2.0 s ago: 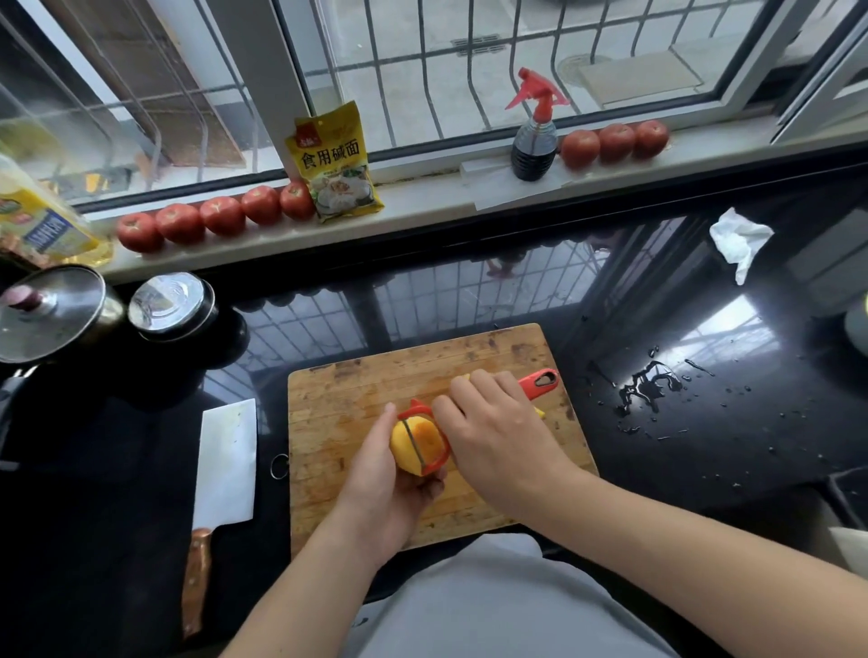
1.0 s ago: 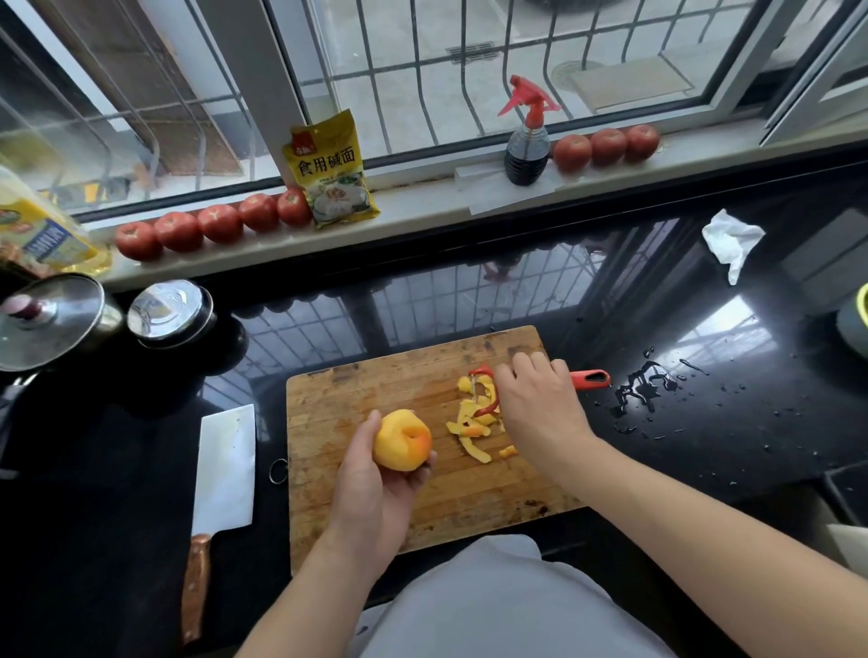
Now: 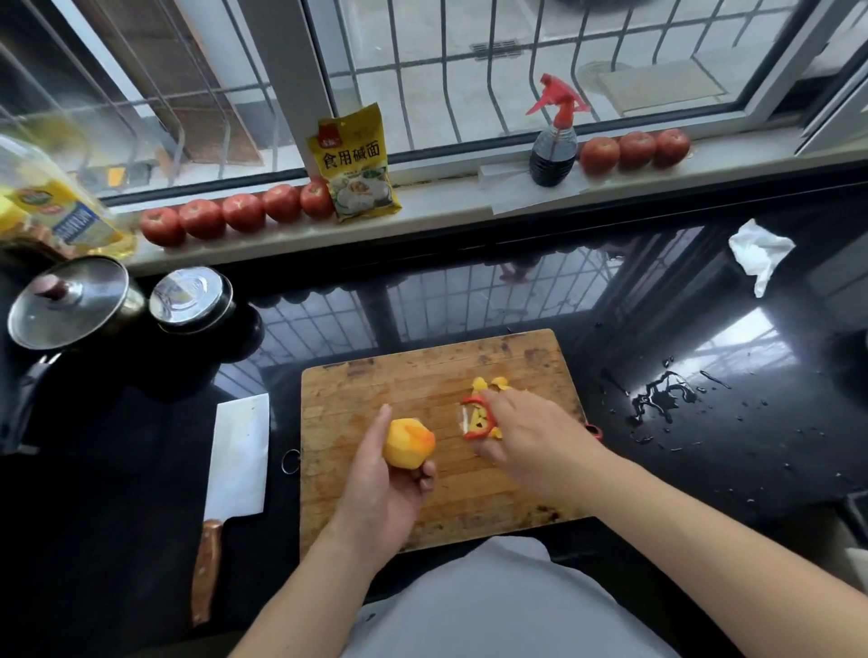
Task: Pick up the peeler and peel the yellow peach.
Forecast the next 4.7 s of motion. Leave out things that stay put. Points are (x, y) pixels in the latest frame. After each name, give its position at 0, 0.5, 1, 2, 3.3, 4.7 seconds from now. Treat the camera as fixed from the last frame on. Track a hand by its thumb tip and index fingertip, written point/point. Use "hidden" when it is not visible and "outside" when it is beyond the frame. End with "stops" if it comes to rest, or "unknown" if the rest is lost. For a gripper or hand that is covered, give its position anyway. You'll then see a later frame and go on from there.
red vegetable peeler: (509, 422) (482, 423) (515, 418) (570, 379) (574, 418) (582, 437)
yellow peach: (408, 444) (419, 433) (407, 433) (408, 415) (400, 423) (402, 470)
left hand: (393, 403)/(423, 422) (393, 388)/(431, 410) (379, 391)/(418, 409) (379, 372)/(417, 391) (373, 383)/(412, 415) (396, 432)/(422, 457)
right hand: (469, 432)/(481, 397) (456, 422)/(454, 430) (492, 423)/(484, 429) (543, 383)/(530, 375) (547, 425)/(535, 412) (553, 437)/(549, 425)

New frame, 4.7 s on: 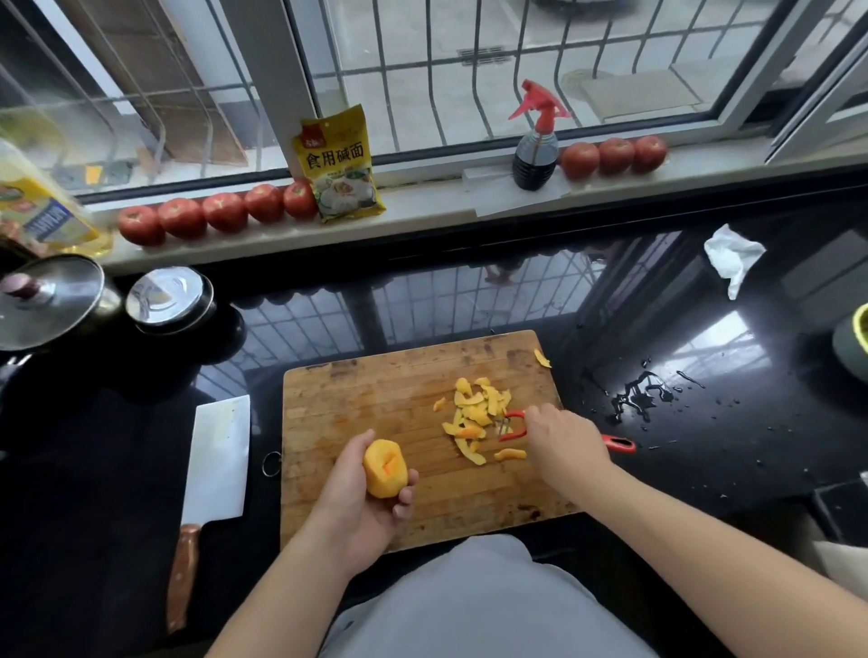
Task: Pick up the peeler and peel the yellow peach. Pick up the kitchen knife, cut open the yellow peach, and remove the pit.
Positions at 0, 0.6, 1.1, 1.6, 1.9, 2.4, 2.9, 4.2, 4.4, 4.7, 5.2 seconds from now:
red vegetable peeler: (563, 434) (519, 407) (471, 407) (527, 377) (521, 370) (469, 383) (519, 373) (371, 442) stops
yellow peach: (384, 468) (378, 453) (412, 427) (412, 417) (407, 424) (416, 425) (417, 433) (343, 451) (374, 453) (386, 468) (395, 477)
left hand: (378, 430)/(405, 455) (363, 420)/(402, 435) (390, 383)/(436, 421) (394, 377)/(435, 406) (396, 386)/(436, 417) (408, 385)/(449, 429) (410, 401)/(446, 443) (324, 443)/(337, 438) (371, 451)/(361, 437) (384, 477)/(392, 428) (403, 488)/(412, 445)
right hand: (535, 434)/(530, 423) (512, 399)/(501, 369) (447, 398)/(449, 414) (497, 369)/(493, 373) (496, 377)/(480, 354) (455, 393)/(444, 389) (498, 382)/(491, 377) (339, 453)/(338, 452) (373, 456)/(372, 433) (389, 467)/(377, 467) (400, 478)/(390, 468)

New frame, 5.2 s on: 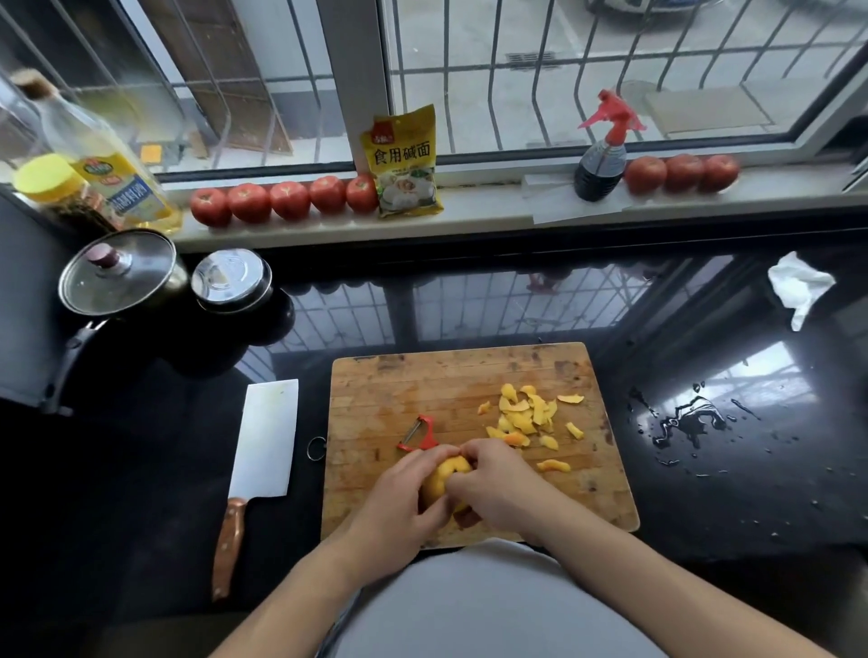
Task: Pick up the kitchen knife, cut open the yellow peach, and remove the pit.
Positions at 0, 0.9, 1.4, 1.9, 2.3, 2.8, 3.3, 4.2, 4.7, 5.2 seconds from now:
cleaver with wooden handle: (259, 467) (259, 467) (259, 467) (259, 467) (267, 456) (285, 396) (420, 431) (388, 475) (383, 467) (380, 467)
yellow peach: (448, 479) (440, 482) (440, 485) (364, 489) (131, 542) (202, 505) (379, 478) (383, 475) stops
left hand: (455, 491)/(467, 449) (444, 495)/(451, 448) (443, 495)/(448, 449) (371, 493)/(370, 456) (126, 545)/(118, 525) (201, 508)/(201, 494) (366, 466)/(362, 484) (371, 465)/(374, 476) stops
right hand: (452, 480)/(442, 470) (446, 481)/(434, 476) (445, 481)/(435, 480) (369, 488)/(367, 468) (196, 542)/(216, 499) (292, 444)/(290, 431) (429, 469)/(428, 489) (414, 528)/(405, 536) (420, 530)/(403, 509) (421, 533)/(403, 504)

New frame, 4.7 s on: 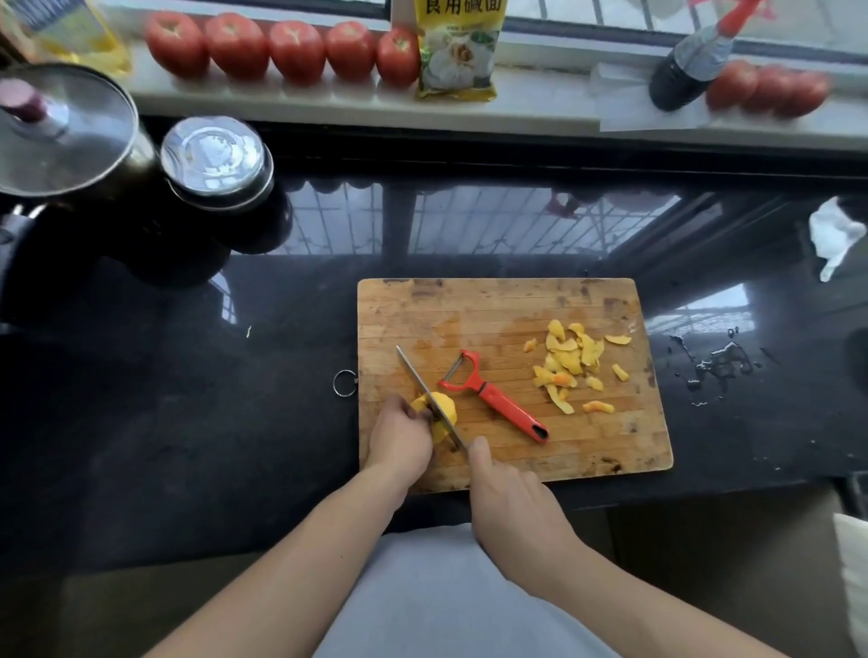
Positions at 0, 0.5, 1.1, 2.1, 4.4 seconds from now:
cleaver with wooden handle: (437, 408) (439, 409) (442, 406) (544, 344) (584, 442)
yellow peach: (435, 414) (438, 415) (439, 416) (412, 432) (534, 385)
left hand: (422, 404)/(422, 415) (421, 405)/(424, 412) (419, 411)/(420, 408) (430, 440)/(398, 396) (534, 423)/(520, 403)
right hand: (493, 479)/(471, 456) (497, 484)/(474, 453) (483, 471)/(471, 446) (551, 380)/(546, 380) (634, 465)/(617, 438)

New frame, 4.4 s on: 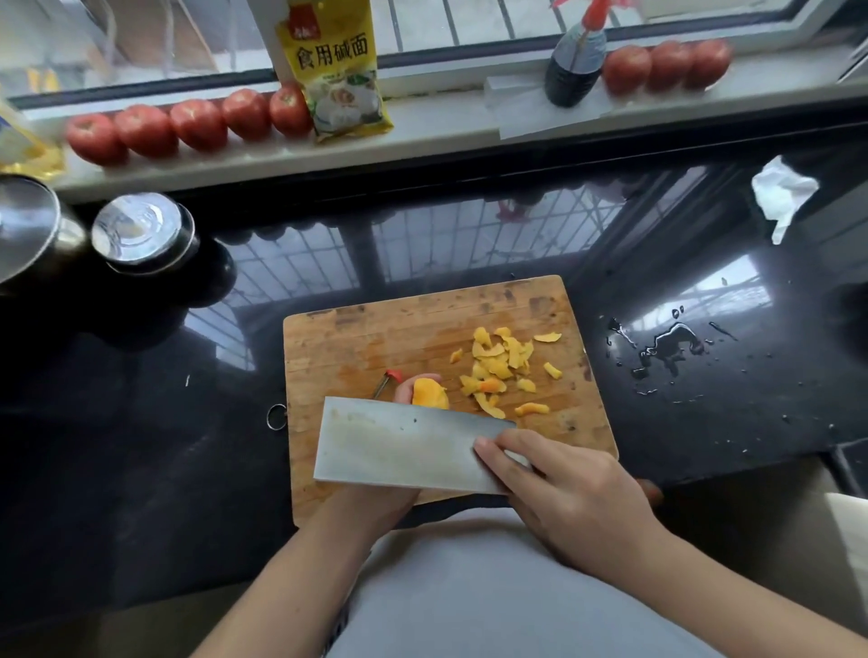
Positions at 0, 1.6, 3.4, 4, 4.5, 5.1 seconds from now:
cleaver with wooden handle: (441, 449) (510, 366) (453, 465) (468, 439) (502, 398) (515, 392)
yellow peach: (429, 396) (329, 375) stops
yellow peach half: hidden (378, 431) hidden hidden (466, 424) (357, 437)
left hand: (427, 435)/(425, 416) (387, 434)/(377, 395) unknown
right hand: (510, 466)/(487, 440) (534, 403)/(522, 378) (536, 462)/(507, 438) (548, 447)/(521, 426) (567, 428)/(548, 400) (590, 419)/(553, 393)

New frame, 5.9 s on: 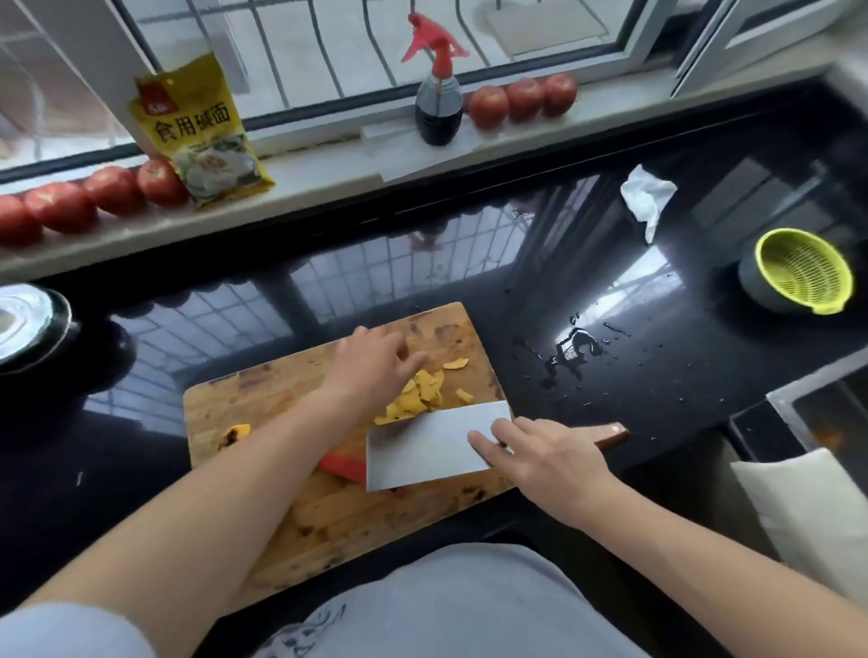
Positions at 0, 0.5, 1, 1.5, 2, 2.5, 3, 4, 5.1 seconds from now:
red vegetable peeler: (345, 467) (345, 467) (345, 467) (332, 431) (102, 544) (115, 540) stops
cleaver with wooden handle: (457, 444) (481, 402) (412, 444) (426, 393) (353, 434) (374, 444) (333, 479) (386, 455) (383, 459)
yellow peach half: (280, 503) (283, 503) (283, 503) (283, 503) (283, 503) (292, 497) (331, 502) (337, 476) (337, 472)
left hand: (424, 349)/(401, 363) (369, 393)/(385, 378) (228, 501)/(236, 481) (330, 456)/(351, 431) (84, 584)/(119, 556) (287, 527)/(288, 469) (334, 518)/(322, 486) (326, 503)/(312, 469) (332, 498)/(321, 464)
right hand: (521, 451)/(482, 427) (524, 455)/(508, 424) (440, 479)/(428, 481) (449, 424)/(438, 426) (379, 463)/(373, 466) (398, 475)/(392, 482) (370, 506)/(354, 519) (402, 460)/(394, 472) (395, 464)/(388, 475)

